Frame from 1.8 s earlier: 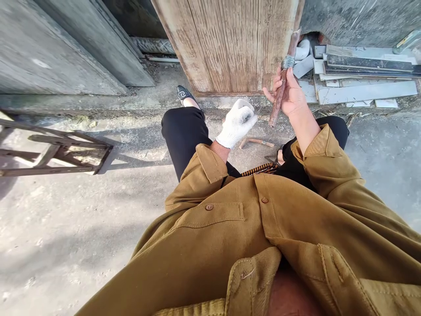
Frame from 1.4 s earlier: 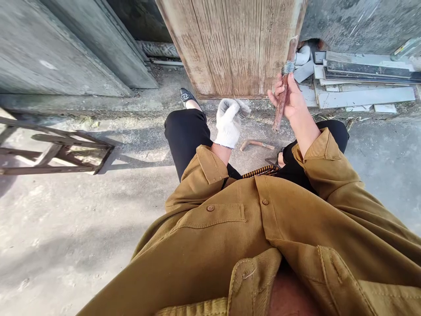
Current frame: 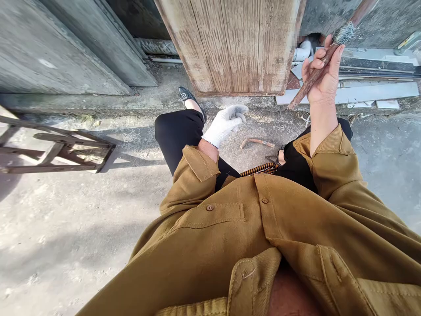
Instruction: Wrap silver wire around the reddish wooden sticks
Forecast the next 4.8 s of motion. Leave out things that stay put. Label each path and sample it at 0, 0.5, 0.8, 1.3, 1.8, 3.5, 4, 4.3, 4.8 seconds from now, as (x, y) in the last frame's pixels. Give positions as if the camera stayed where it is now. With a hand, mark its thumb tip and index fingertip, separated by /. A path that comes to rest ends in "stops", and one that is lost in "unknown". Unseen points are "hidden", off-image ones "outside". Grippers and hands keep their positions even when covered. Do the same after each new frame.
reddish wooden stick with silver wire coil: (332, 50) (358, 48) (323, 42) (272, 67) (271, 82) (276, 117) (273, 84) (271, 81) (268, 75)
left hand: (243, 122)/(246, 111) (235, 122)/(242, 115) (241, 109)/(240, 100) (251, 96)/(251, 101) (247, 110)/(249, 114) (256, 94)/(252, 99) (265, 109)/(261, 111) (263, 109)/(260, 110) (265, 97)/(262, 103)
right hand: (340, 45)/(334, 39) (358, 42)/(368, 35) (312, 39)/(305, 45) (261, 61)/(268, 77) (263, 87)/(274, 87) (272, 110)/(271, 110) (267, 90)/(273, 91) unknown

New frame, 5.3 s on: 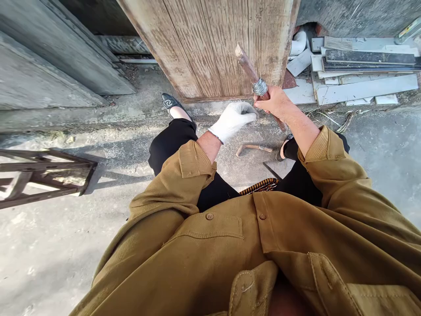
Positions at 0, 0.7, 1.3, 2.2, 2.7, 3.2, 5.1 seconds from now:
reddish wooden stick with silver wire coil: (261, 89) (274, 75) (267, 81) (277, 77) (282, 75) (266, 145) (266, 155)
right hand: (246, 105)/(252, 98) (246, 87)/(261, 84) (246, 96)/(258, 90) unknown

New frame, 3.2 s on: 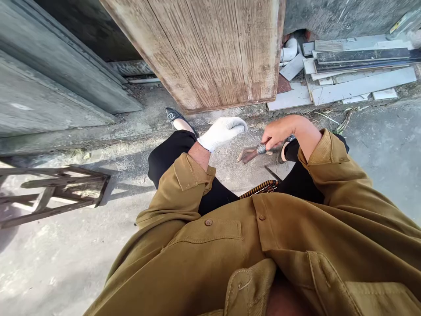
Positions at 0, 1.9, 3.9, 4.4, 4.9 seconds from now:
reddish wooden stick with silver wire coil: (263, 147) (263, 157) hidden (265, 111) (265, 126)
bent wooden stick: (254, 151) (254, 151) (246, 165) (248, 160) (246, 163)
left hand: (242, 129)/(245, 131) (247, 144)/(249, 145) (254, 141)/(249, 142) (257, 147)/(254, 147) (253, 141)/(250, 141)
right hand: (254, 139)/(261, 135) (257, 157)/(268, 150) unknown

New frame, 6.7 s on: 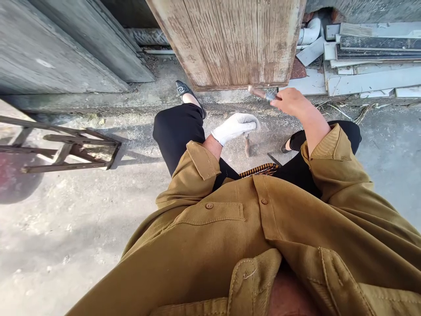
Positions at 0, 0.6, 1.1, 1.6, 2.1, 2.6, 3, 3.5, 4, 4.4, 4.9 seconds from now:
reddish wooden stick with silver wire coil: (272, 97) (282, 73) (276, 80) (269, 87) (270, 106) (259, 115) (274, 91) (269, 134) (267, 95) (269, 117) (271, 94)
bent wooden stick: (247, 145) (244, 143) (246, 144) (245, 143) (242, 147) (241, 147) (256, 134) (255, 151) (253, 149) (253, 148) (249, 130)
left hand: (260, 129)/(256, 130) (254, 115)/(251, 118) (256, 122)/(251, 124) (250, 118)/(251, 120) (256, 129)/(256, 132) (253, 117)/(251, 119) (258, 124)/(255, 126) (253, 116)/(250, 120) (262, 122)/(258, 125) (258, 127)/(258, 129) (261, 121)/(256, 125)
right hand: (266, 103)/(274, 106) (275, 77)/(279, 88) unknown

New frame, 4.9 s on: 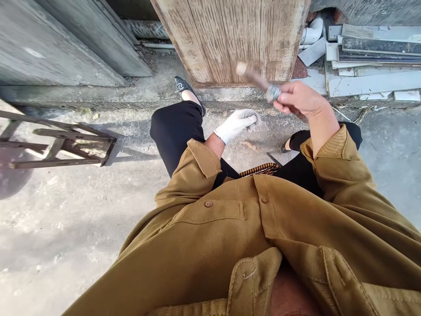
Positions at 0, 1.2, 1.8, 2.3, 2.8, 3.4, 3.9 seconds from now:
reddish wooden stick with silver wire coil: (273, 93) (275, 87) (278, 83) (274, 93) (270, 104) (269, 115) (266, 107)
bent wooden stick: (250, 129) hidden hidden hidden (240, 132) (236, 136) hidden
left hand: (262, 120)/(257, 124) (264, 129)/(261, 131) (265, 120)/(259, 123) (262, 123)/(258, 129) (258, 117)/(258, 120) (256, 118)/(252, 123) unknown
right hand: (269, 101)/(276, 105) (272, 94)/(277, 101) (273, 93)/(281, 100) unknown

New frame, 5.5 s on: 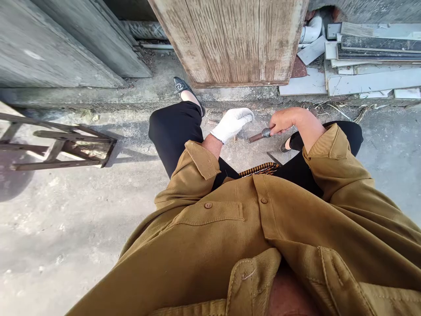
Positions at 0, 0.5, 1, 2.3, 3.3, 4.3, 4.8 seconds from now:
reddish wooden stick with silver wire coil: hidden (275, 87) (264, 138) (273, 90) (285, 68) (263, 146) hidden
bent wooden stick: (236, 138) hidden hidden (239, 148) (241, 138) (243, 139) (250, 143)
left hand: (250, 119)/(252, 121) (259, 127)/(258, 130) (255, 126)/(254, 129) (258, 123)/(257, 126) (260, 119)/(257, 124) (251, 110)/(249, 115) (262, 129)/(259, 133)

